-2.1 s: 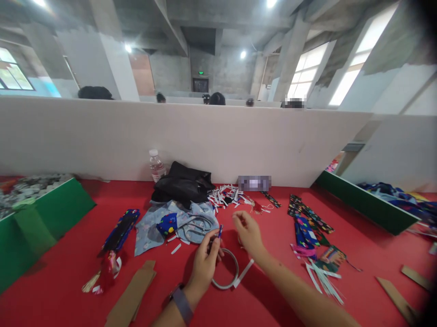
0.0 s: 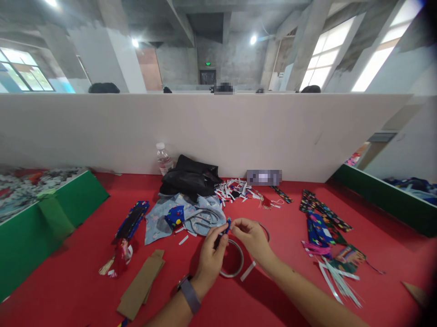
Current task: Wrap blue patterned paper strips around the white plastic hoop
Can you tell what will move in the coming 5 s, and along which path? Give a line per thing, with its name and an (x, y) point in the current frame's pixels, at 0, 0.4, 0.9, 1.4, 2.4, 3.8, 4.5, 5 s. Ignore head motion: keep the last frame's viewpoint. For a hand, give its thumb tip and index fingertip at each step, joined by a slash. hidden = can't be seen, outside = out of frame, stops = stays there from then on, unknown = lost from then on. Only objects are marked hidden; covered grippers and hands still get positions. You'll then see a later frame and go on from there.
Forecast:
right hand: (231, 227)/(231, 230) (232, 227)/(232, 229) (232, 228)/(233, 233) (233, 231)/(233, 234) (235, 233)/(236, 237) (233, 231)/(236, 236) stops

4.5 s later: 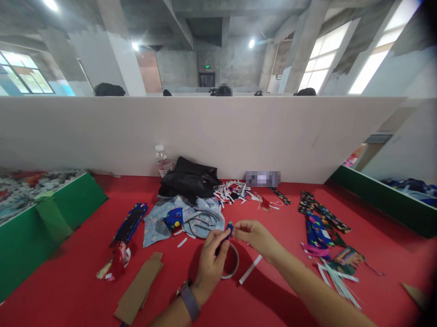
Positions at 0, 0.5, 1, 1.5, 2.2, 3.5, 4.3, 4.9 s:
blue patterned paper on cardboard strip: (226, 236) (226, 236) (227, 236) (226, 235) (228, 236) (230, 250) (225, 318) (240, 279)
left hand: (227, 242)/(232, 231) (227, 242)/(232, 231) (227, 243)/(233, 231) (227, 242)/(232, 231) (229, 244)/(233, 231) (224, 234)/(231, 232) (247, 317)/(236, 300) (232, 295)/(229, 279)
right hand: (231, 232)/(233, 237) (231, 232)/(232, 237) (232, 233)/(233, 236) (232, 232)/(234, 237) (236, 237)/(237, 238) (241, 236)/(239, 243) (255, 318)/(255, 307) (258, 286)/(254, 288)

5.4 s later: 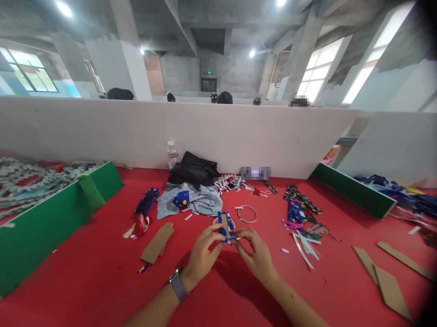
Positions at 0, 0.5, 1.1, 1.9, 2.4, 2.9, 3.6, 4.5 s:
blue patterned paper on cardboard strip: (227, 227) (225, 226) (226, 228) (226, 235) (225, 237) stops
left hand: (222, 242)/(225, 242) (223, 242)/(225, 243) (225, 244)/(227, 246) (216, 247)/(228, 240) (219, 248)/(230, 250) (220, 251)/(228, 251) (222, 257)/(230, 259) (225, 260)/(228, 260)
right hand: (240, 242)/(237, 238) (236, 241)/(235, 241) (233, 240)/(235, 243) (237, 251)/(234, 249) (240, 248)/(231, 250) (241, 255)/(231, 253) (241, 255)/(232, 260) (237, 254)/(232, 261)

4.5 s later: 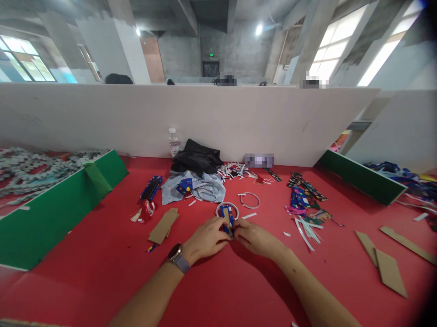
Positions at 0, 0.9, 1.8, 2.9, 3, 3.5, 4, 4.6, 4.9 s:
left hand: (228, 242)/(231, 242) (228, 239)/(229, 238) (230, 240)/(229, 239) (225, 232)/(227, 236) (225, 232)/(227, 236) (224, 233)/(226, 236) (222, 228)/(227, 231) (227, 232)/(228, 232) (219, 223)/(223, 222)
right hand: (240, 237)/(235, 243) (238, 233)/(236, 236) (235, 238)/(233, 239) (237, 234)/(234, 235) (237, 234)/(234, 235) (236, 234)/(235, 235) (237, 228)/(236, 230) (234, 230)/(233, 230) (240, 220)/(240, 223)

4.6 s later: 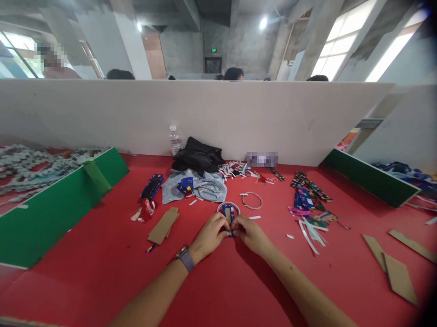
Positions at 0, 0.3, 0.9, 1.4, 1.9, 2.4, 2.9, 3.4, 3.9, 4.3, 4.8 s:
blue patterned paper on cardboard strip: (229, 221) (230, 222) (233, 214) (233, 213) (233, 242) (230, 235) (231, 239) (230, 242) (231, 243) (231, 245) (231, 237)
left hand: (228, 233)/(230, 233) (220, 224)/(224, 223) (227, 225)/(225, 229) (228, 225)/(226, 233) (226, 221)/(232, 227) (227, 222)/(226, 230) (229, 225)/(229, 219) (228, 223)/(227, 230) (230, 225)/(232, 224) (229, 225)/(228, 231) (226, 221)/(224, 229)
right hand: (235, 231)/(234, 231) (242, 221)/(241, 223) (235, 227)/(238, 232) (234, 229)/(239, 231) (246, 227)/(244, 230) (246, 220)/(240, 213) (239, 222)/(238, 230) (233, 226)/(235, 233) (235, 226)/(238, 238) (234, 229)/(234, 232) (232, 231)/(235, 238)

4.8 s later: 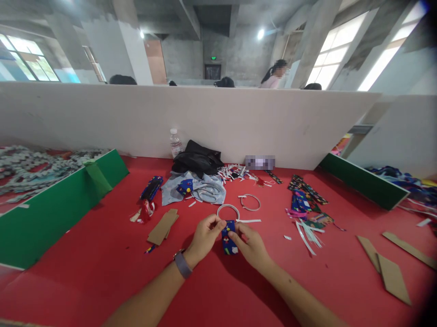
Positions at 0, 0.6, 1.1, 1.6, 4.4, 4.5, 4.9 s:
blue patterned paper on cardboard strip: (230, 237) (229, 239) (230, 238) (228, 228) (224, 229) stops
left hand: (226, 221)/(223, 230) (226, 222)/(228, 228) (221, 218)/(222, 222) (224, 220)/(224, 211) (225, 219)/(222, 216) stops
right hand: (231, 232)/(234, 238) (229, 234)/(230, 239) (233, 237)/(222, 243) (228, 236)/(223, 231) (241, 166)/(242, 163) stops

